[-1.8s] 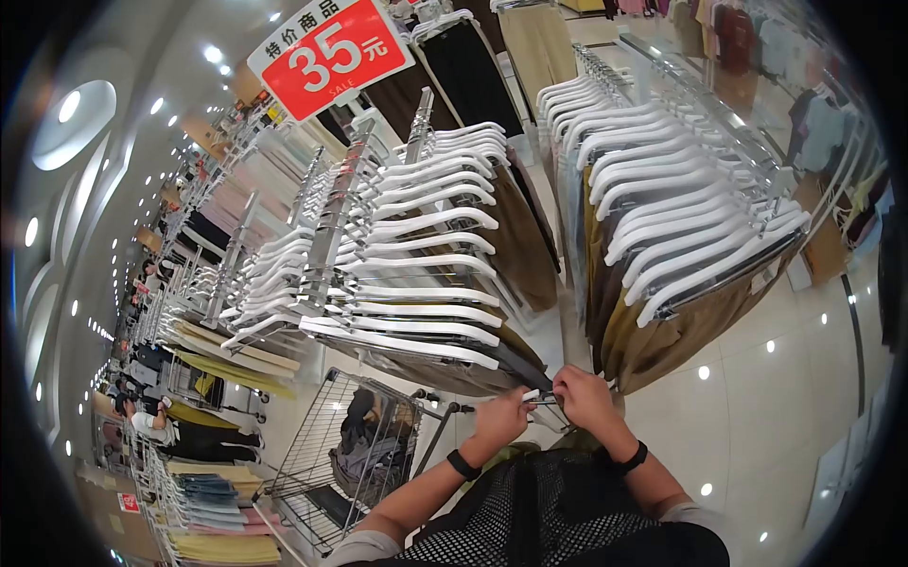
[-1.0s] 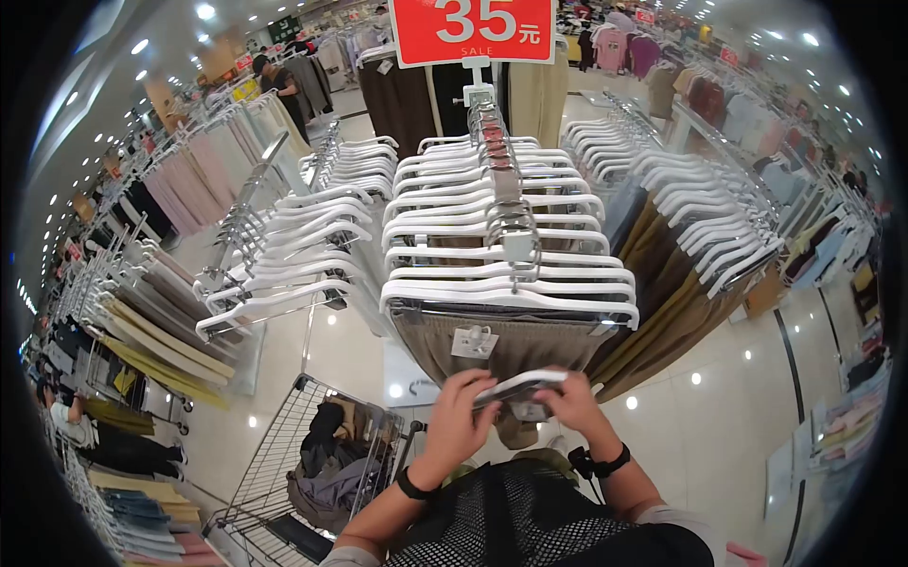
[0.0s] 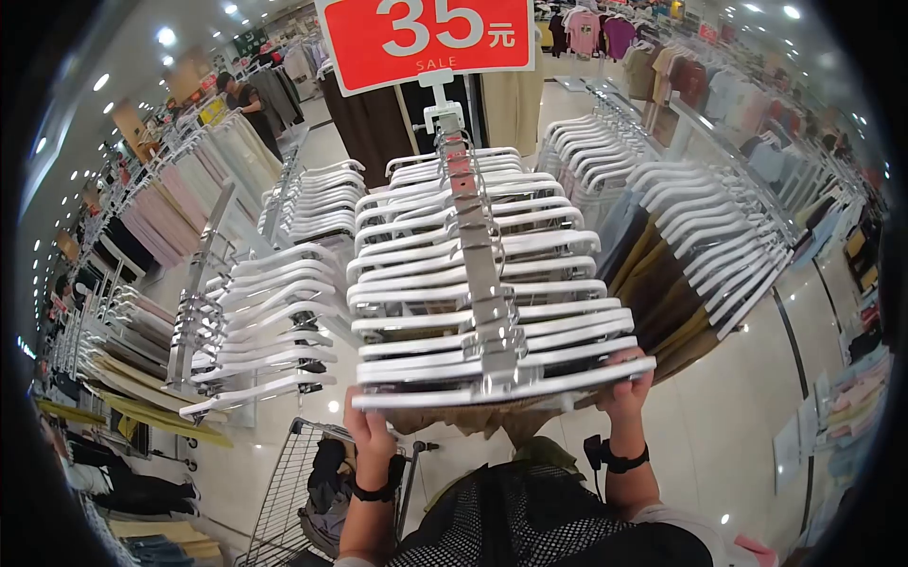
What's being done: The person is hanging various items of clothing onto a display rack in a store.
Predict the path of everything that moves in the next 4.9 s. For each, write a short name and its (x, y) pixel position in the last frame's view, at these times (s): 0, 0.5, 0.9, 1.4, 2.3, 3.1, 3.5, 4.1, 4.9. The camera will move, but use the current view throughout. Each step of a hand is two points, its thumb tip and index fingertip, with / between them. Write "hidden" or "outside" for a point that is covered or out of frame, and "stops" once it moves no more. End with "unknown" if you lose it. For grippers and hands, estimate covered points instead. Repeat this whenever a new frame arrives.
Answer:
white clip hanger: hidden (471, 319) (471, 319) (471, 319) (475, 295) (457, 288) (464, 287) (526, 323) (670, 352)
left hand: (370, 412)/(377, 400) (318, 433)/(349, 413) (354, 477)/(362, 457) (356, 544)/(365, 524) (344, 397)/(357, 383) (334, 378)/(349, 363) (342, 389)/(349, 367) (360, 452)/(369, 436) (391, 456)/(384, 434)
right hand: (618, 393)/(605, 367) (626, 393)/(595, 368) (676, 303)/(641, 316) (588, 294)/(573, 285) (614, 273)/(593, 282) (602, 274)/(583, 288) (611, 270)/(589, 283) (646, 271)/(632, 285) (729, 449)/(718, 431)

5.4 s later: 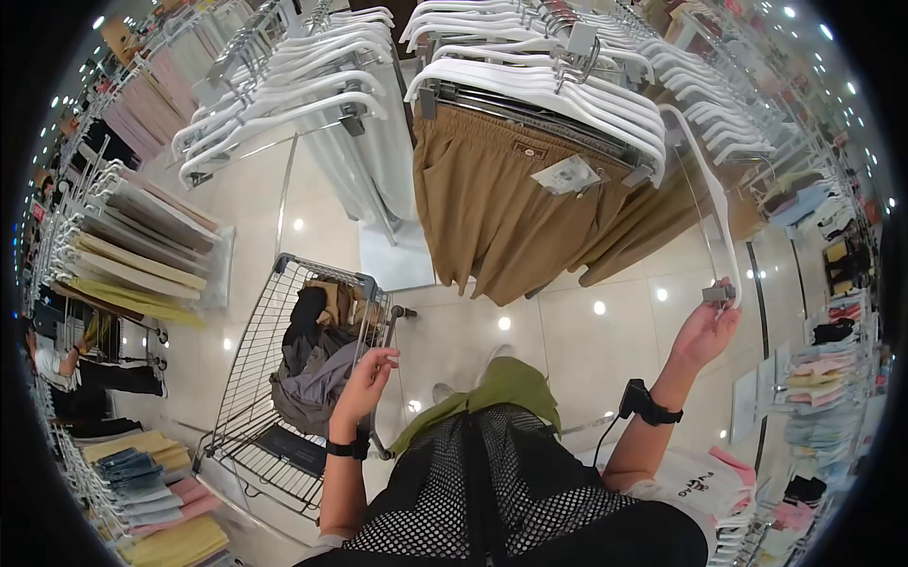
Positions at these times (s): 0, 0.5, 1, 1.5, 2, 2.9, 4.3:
white clip hanger: (712, 191) (560, 349) (470, 326) (389, 341) (401, 357) hidden (509, 386)
gray trousers: (319, 380) (319, 380) (319, 380) (319, 380) (319, 380) (342, 387) (391, 382)
left hand: (388, 364)/(395, 351) (429, 376)/(422, 351) (411, 381)/(401, 370) (364, 378)/(348, 366) (329, 357)/(328, 351) (372, 384)/(375, 372) (462, 438)/(476, 434)
right hand: (738, 307)/(730, 297) (596, 321)/(595, 325) (555, 269)/(544, 283) (416, 306)/(403, 284) (400, 369)/(406, 359) (376, 383)/(360, 362) (507, 402)/(494, 379)

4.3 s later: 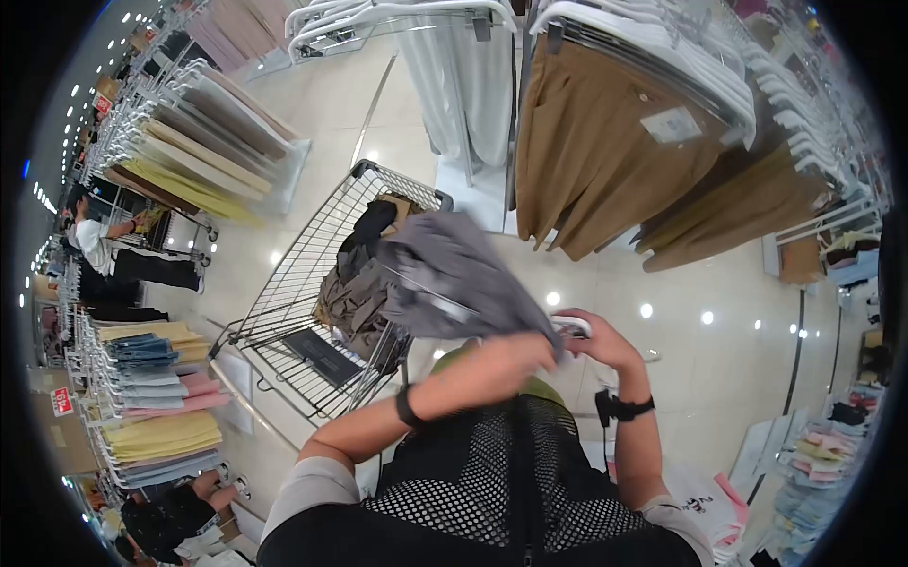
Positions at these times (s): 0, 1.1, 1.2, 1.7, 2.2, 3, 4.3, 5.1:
white clip hanger: (570, 326) hidden hidden (729, 322) (735, 288) (669, 204) (516, 177) (555, 160)
gray trousers: (461, 281) (626, 231) (640, 237) (694, 269) (658, 255) (628, 204) (501, 211) (520, 195)
left hand: (519, 358)/(537, 355) (562, 251)/(584, 221) (585, 235)/(603, 216) (647, 245)/(654, 232) (652, 222)/(650, 215) (609, 183)/(614, 175) (500, 180)/(500, 177) (509, 124)/(517, 123)
right hand: (565, 341)/(557, 316) (608, 233)/(629, 197) (625, 236)/(646, 205) (701, 274)/(698, 259) (731, 288)/(739, 288) (671, 215)/(677, 204) (537, 188)/(548, 171) (550, 198)/(553, 182)

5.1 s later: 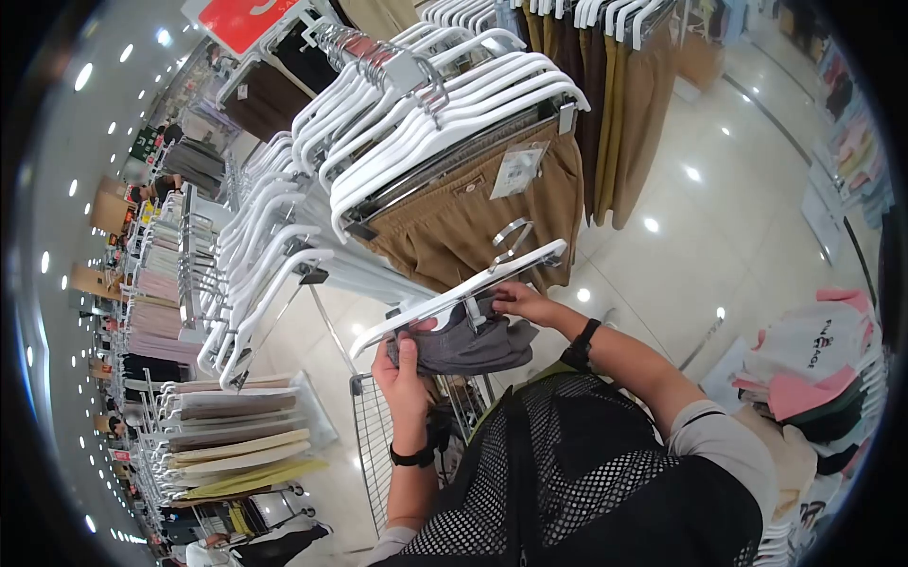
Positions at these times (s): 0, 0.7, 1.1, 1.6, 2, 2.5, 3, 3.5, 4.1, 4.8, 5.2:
white clip hanger: (465, 289) (545, 208) (582, 190) (660, 192) (637, 257) (563, 336) (518, 374) (555, 332) (600, 245) (615, 183) (624, 146)
gray trousers: (468, 344) (578, 240) (620, 223) (695, 198) (696, 238) (589, 326) (556, 375) (594, 349) (612, 259) (648, 205) (654, 195)
left hand: (403, 334)/(409, 317) (491, 278)/(490, 274) (554, 253)/(554, 253) (629, 248)/(609, 227) (643, 273)/(641, 246) (566, 343)/(558, 330) (528, 372)/(514, 370) (569, 339)/(551, 337) (596, 259)/(584, 240) (567, 259)/(561, 238) (576, 195)/(572, 189)
right hand: (493, 303)/(485, 285) (623, 192)/(622, 189) (636, 182)/(639, 174) (668, 208)/(661, 201) (657, 276)/(654, 269) (594, 328)/(591, 320) (549, 362)/(547, 353) (574, 326)/(573, 315) (613, 238)/(603, 234) (678, 139)/(665, 139) (688, 145)/(679, 148)

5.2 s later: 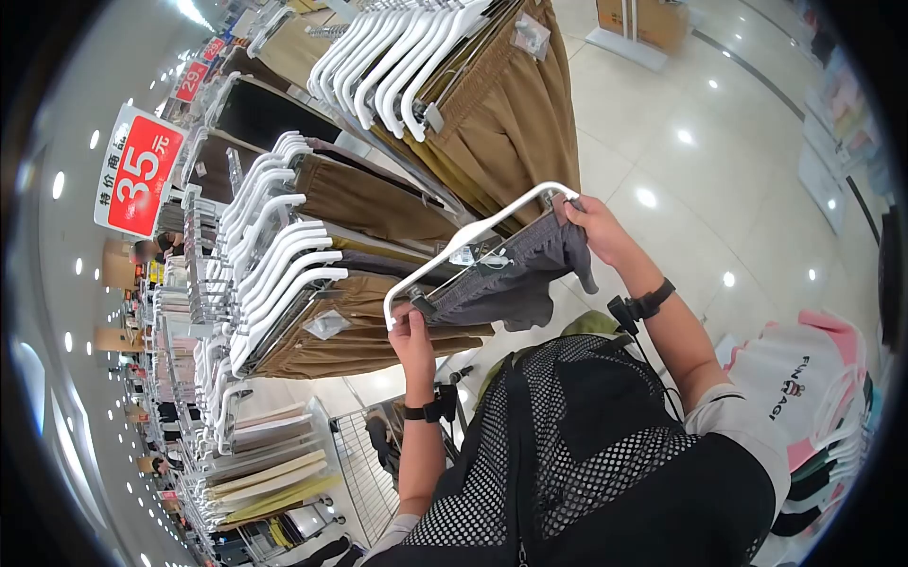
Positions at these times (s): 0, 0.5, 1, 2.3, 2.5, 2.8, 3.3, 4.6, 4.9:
white clip hanger: (470, 234) (496, 273) (477, 322) (505, 286) (507, 279) (486, 261) (467, 269) (282, 379) (242, 359)
gray trousers: (511, 283) (511, 305) (505, 341) (477, 345) (484, 347) (515, 301) (489, 315) (346, 395) (300, 378)
left hand: (415, 306)/(415, 297) (454, 307)/(452, 294) (493, 335)/(489, 319) (443, 333)/(455, 326) (450, 329)/(461, 322) (441, 328)/(445, 315) (395, 352)/(400, 335) (277, 428)/(279, 412) (244, 404)/(246, 388)
right hand: (567, 200)/(557, 205) (570, 245)/(570, 229) (495, 323)/(488, 307) (479, 338)/(475, 319) (481, 338)/(478, 319) (483, 315)/(470, 296) (526, 245)/(520, 227) (367, 325)/(370, 295) (318, 310)/(335, 275)

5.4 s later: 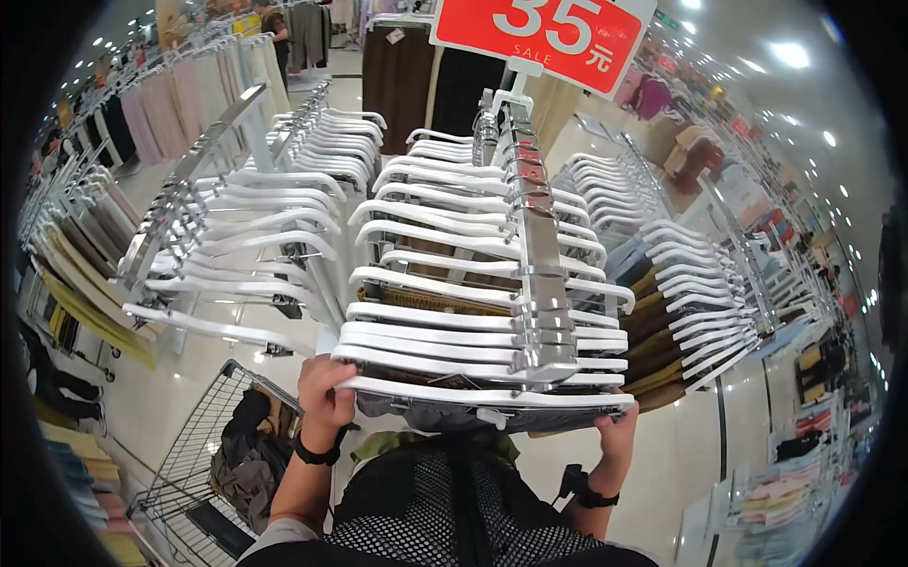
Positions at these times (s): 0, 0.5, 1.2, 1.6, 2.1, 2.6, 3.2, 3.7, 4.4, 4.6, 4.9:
white clip hanger: (490, 397) (509, 417) stops
gray trousers: (461, 417) hidden hidden hidden hidden hidden hidden hidden (440, 438) stops
white clip hanger: (490, 296) (490, 296) (494, 271) (498, 270) (487, 268) (485, 259) (541, 324) (582, 321) (554, 303) (555, 331) (617, 404)
left hand: (346, 390)/(345, 369) (345, 334)/(356, 313) (388, 316)/(394, 306) (379, 312)/(382, 314) (350, 297)/(365, 306) (349, 285)/(367, 280) (362, 283)/(415, 297) (377, 303)/(404, 306) (327, 375)/(331, 363) (346, 442)/(348, 430) (396, 515)/(393, 505)
right hand: (608, 414)/(604, 388) (608, 337)/(606, 324) (629, 281)/(628, 293) (631, 282)/(622, 287) (611, 296)/(601, 301) (630, 291)/(611, 299) (647, 303)/(628, 296) (679, 343)/(665, 325) (635, 345)/(618, 329) (631, 370)/(620, 354) (609, 399)/(604, 394)

